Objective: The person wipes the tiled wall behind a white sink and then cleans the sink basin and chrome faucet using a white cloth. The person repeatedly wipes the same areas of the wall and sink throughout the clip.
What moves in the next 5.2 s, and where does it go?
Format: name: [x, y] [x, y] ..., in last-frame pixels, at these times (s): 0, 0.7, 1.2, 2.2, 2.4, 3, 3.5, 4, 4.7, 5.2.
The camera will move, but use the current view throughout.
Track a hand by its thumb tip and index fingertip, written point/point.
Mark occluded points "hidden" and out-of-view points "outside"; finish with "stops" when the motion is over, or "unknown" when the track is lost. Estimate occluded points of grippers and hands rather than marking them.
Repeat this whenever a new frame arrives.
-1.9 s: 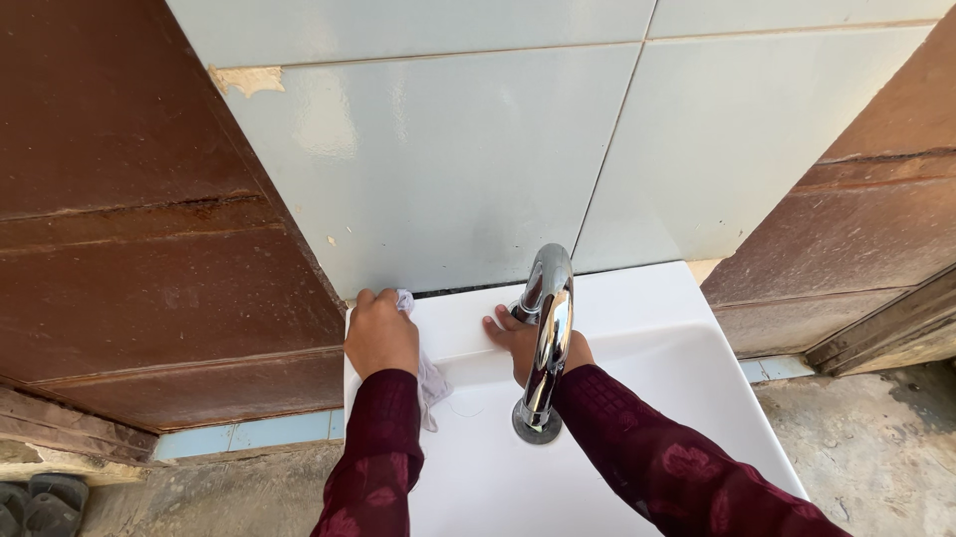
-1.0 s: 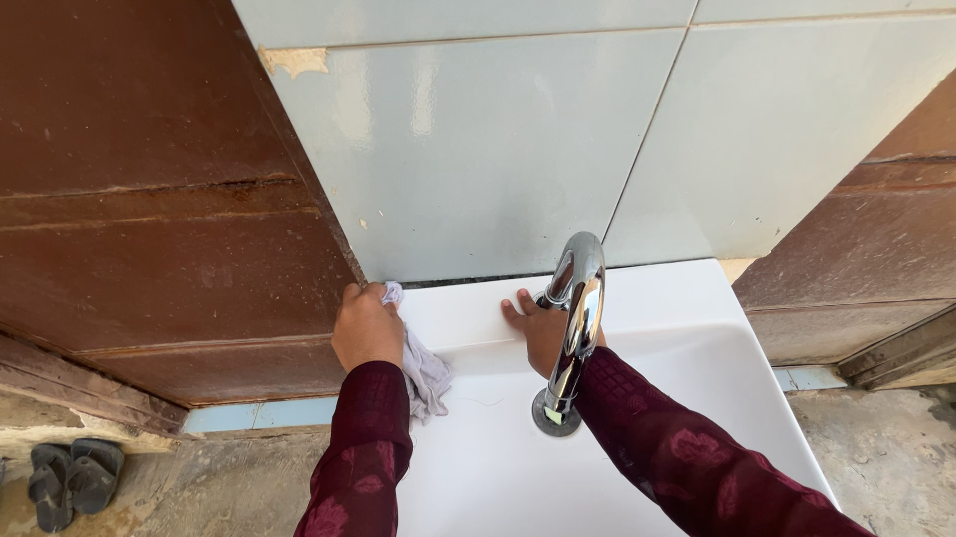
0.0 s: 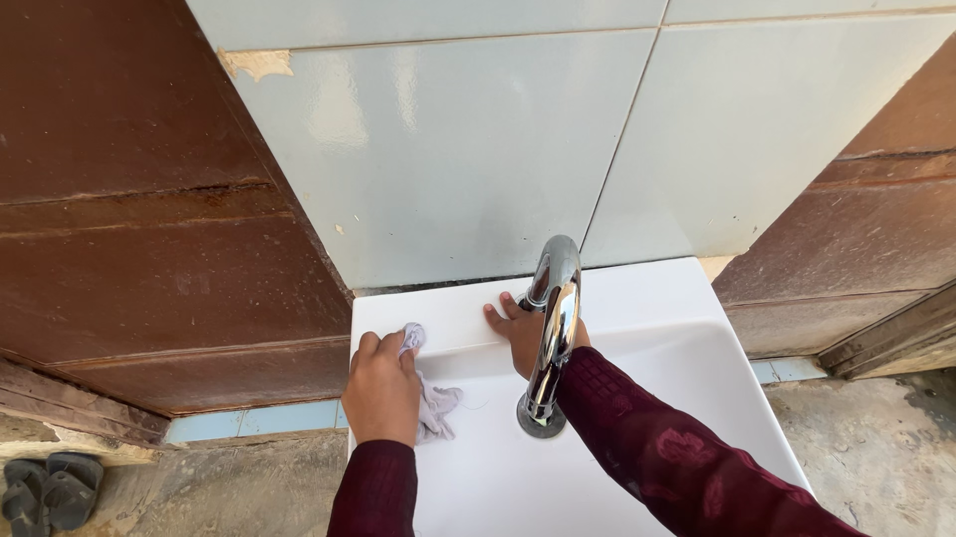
white cloth: [429, 391] [449, 376] [453, 336] [497, 359] [479, 362] [465, 388] [417, 371] [401, 382] [446, 378] [460, 332]
left hand: [408, 356]/[401, 342] [435, 353]/[430, 338] [445, 311]/[444, 298] [492, 335]/[490, 322] [470, 315]/[466, 306] [451, 350]/[446, 334] [400, 320]/[393, 306] [382, 329]/[374, 319] [443, 342]/[442, 329] [454, 320]/[456, 307]
right hand: [536, 340]/[489, 304] [533, 345]/[492, 310] [550, 374]/[504, 326] [537, 376]/[507, 331] [544, 369]/[507, 329] [531, 348]/[493, 316] [533, 349]/[488, 312] [524, 342]/[492, 318] [531, 341]/[495, 310] [545, 372]/[504, 329]

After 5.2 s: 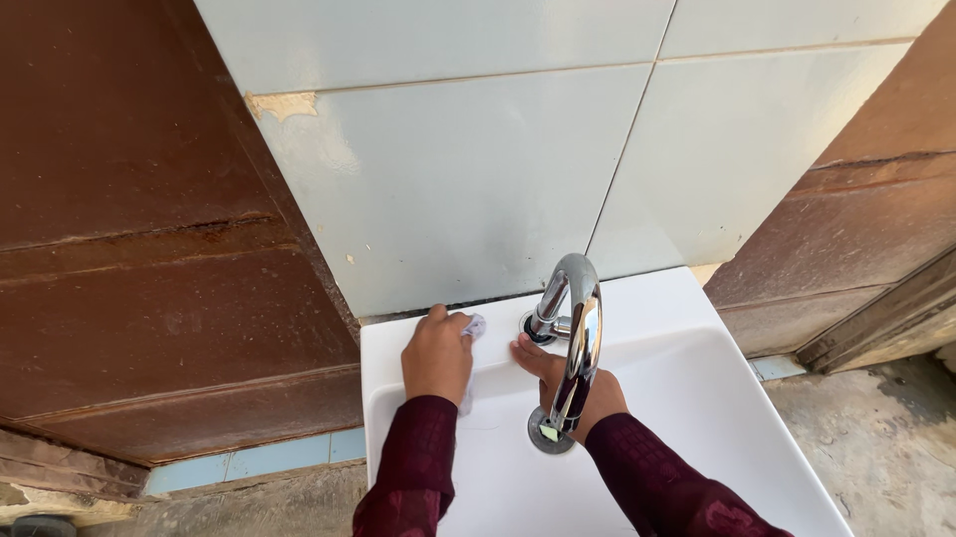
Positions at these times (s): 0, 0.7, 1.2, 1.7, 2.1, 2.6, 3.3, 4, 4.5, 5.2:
white cloth: [472, 351] [489, 372] [490, 393] [497, 365] [505, 377] [478, 361] [567, 442] [533, 441] [534, 401] [533, 442]
left hand: [466, 339]/[467, 326] [483, 336]/[483, 328] [456, 361]/[467, 349] [449, 376]/[400, 308] [486, 384]/[473, 345] [447, 340]/[455, 329] [509, 416]/[514, 383] [541, 465]/[531, 455] [514, 443]/[525, 391] [515, 455]/[515, 443]
right hand: [559, 384]/[515, 345] [558, 397]/[524, 352] [502, 386]/[484, 362] [503, 377]/[505, 364] [495, 380]/[495, 362] [498, 370]/[503, 326] [549, 456]/[548, 438] [552, 414]/[523, 393] [543, 424]/[553, 405] [564, 452]/[557, 447]

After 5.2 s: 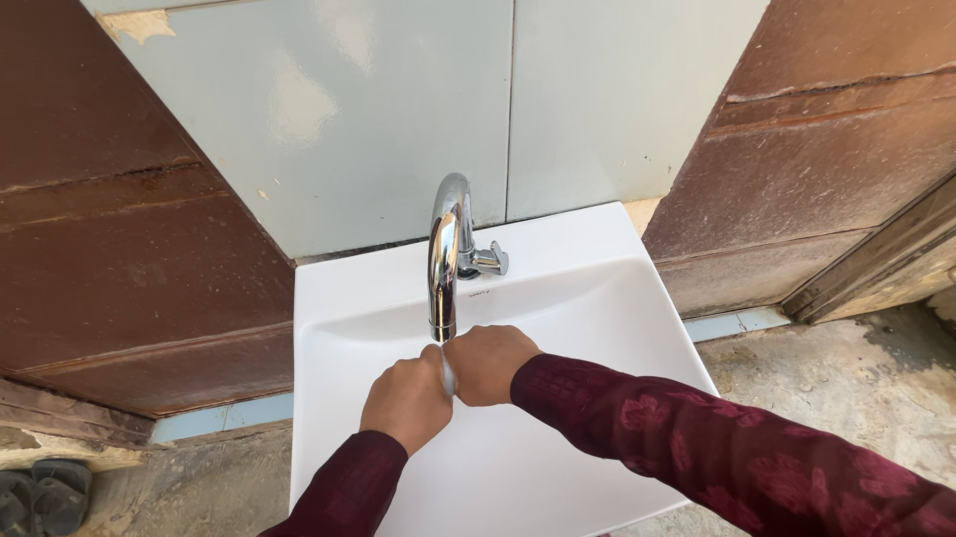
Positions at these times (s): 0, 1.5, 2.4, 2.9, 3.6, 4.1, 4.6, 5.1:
white cloth: [448, 376] [430, 354] [342, 296] [400, 275] [342, 299] [388, 296] [404, 319] [432, 346]
left hand: [432, 388]/[433, 378] [413, 355]/[386, 333] [342, 274]/[309, 239] [368, 301]/[403, 262] [355, 295]/[345, 271] [397, 311]/[387, 276] [404, 338]/[411, 283] [421, 309]/[430, 322]
right hand: [475, 383]/[471, 379] [459, 338]/[451, 336] [458, 329]/[433, 313] [455, 319]/[435, 285] [461, 313]/[436, 291] [460, 318]/[437, 288] [476, 329]/[438, 292] [458, 294]/[438, 292]

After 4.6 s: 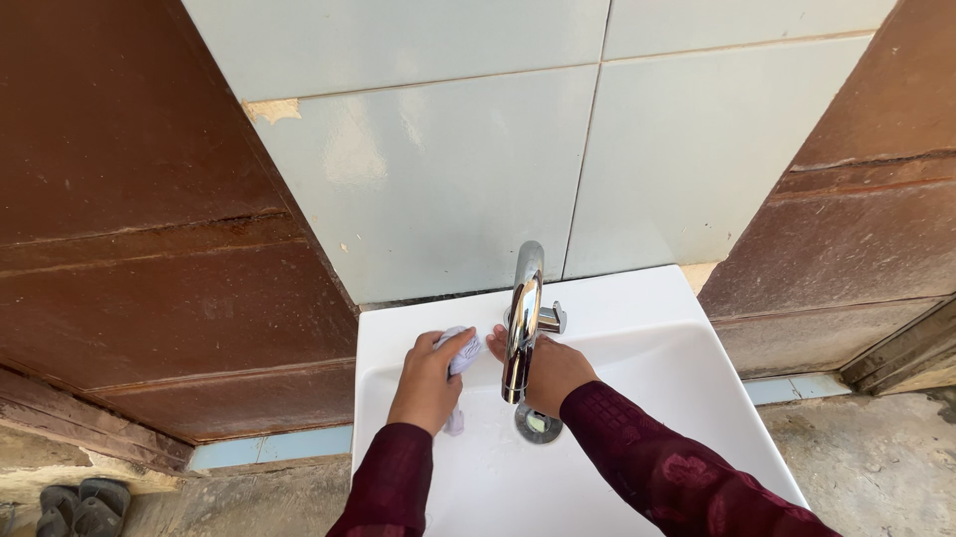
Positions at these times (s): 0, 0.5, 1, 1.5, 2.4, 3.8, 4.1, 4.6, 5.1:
white cloth: [462, 362] [490, 392] [601, 378] [608, 365] [572, 330] [570, 345] [573, 343] [570, 329] [578, 335]
left hand: [461, 381]/[470, 329] [482, 356]/[488, 368] [522, 335]/[473, 279] [552, 329]/[527, 301] [525, 311]/[522, 286] [545, 315]/[524, 301] stops
right hand: [529, 377]/[493, 337] [520, 345]/[496, 339] [597, 323]/[598, 331] [594, 309]/[597, 298] [558, 296]/[557, 267] [560, 306]/[568, 313] [562, 304]/[568, 313] [559, 300]/[564, 302] [563, 310]/[567, 319]

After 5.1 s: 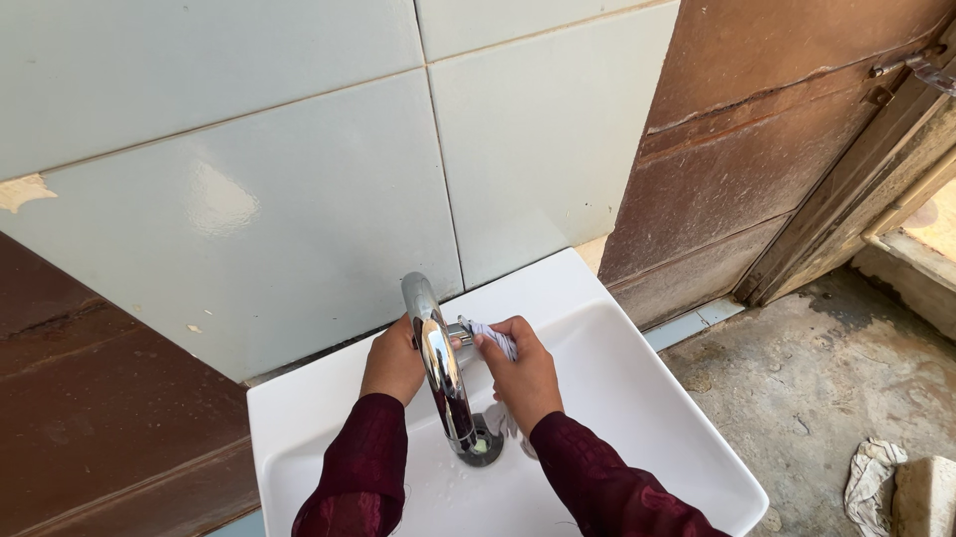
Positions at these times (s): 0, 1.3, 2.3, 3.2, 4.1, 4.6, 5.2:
white cloth: [499, 358] [493, 350] [476, 388] [506, 339] [465, 332] [469, 304] [505, 305]
left hand: [460, 338]/[437, 330] [438, 340]/[432, 319] [434, 341]/[433, 318] [451, 314]/[412, 272] [406, 269]/[430, 317] [410, 273]/[425, 309] [413, 270]/[426, 289]
right hand: [478, 336]/[484, 343] [480, 331]/[489, 340] [468, 368]/[467, 344] [473, 337]/[477, 303] [443, 263]/[440, 276] [441, 266]/[432, 268] [462, 269]/[455, 267]

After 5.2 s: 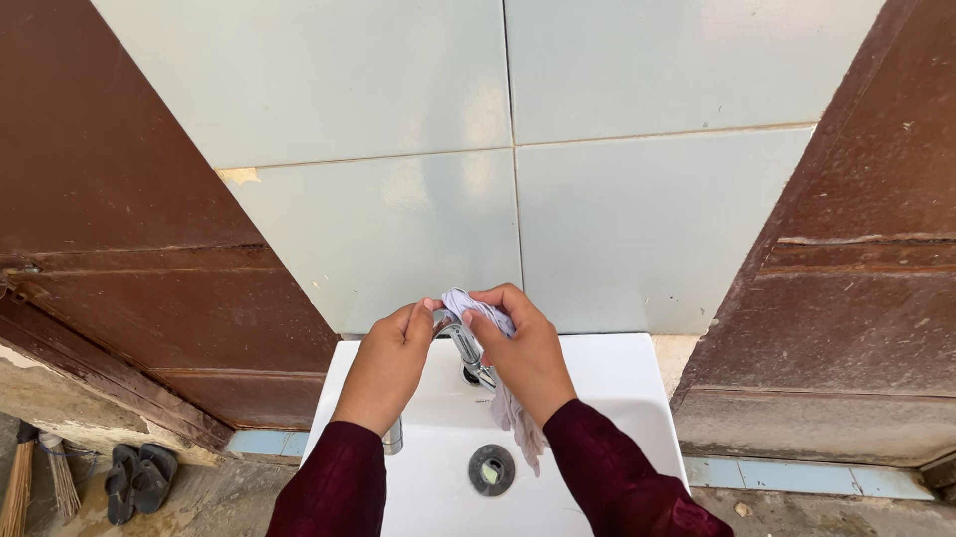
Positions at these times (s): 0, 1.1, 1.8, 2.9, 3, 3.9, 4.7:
white cloth: [494, 358] [491, 381] [506, 381] [488, 347] [481, 343] [455, 349] [421, 331]
left hand: [425, 302]/[443, 318] [421, 304]/[441, 310] [413, 302]/[442, 318] [414, 299]/[443, 314] [414, 298]/[444, 314] [409, 302]/[439, 317] [390, 312]/[416, 337]
right hand: [466, 315]/[469, 310] [476, 329]/[481, 334] [475, 336]/[482, 338] [468, 321]/[472, 320] [469, 332]/[481, 327] [449, 350]/[466, 309] [425, 349]/[407, 300]

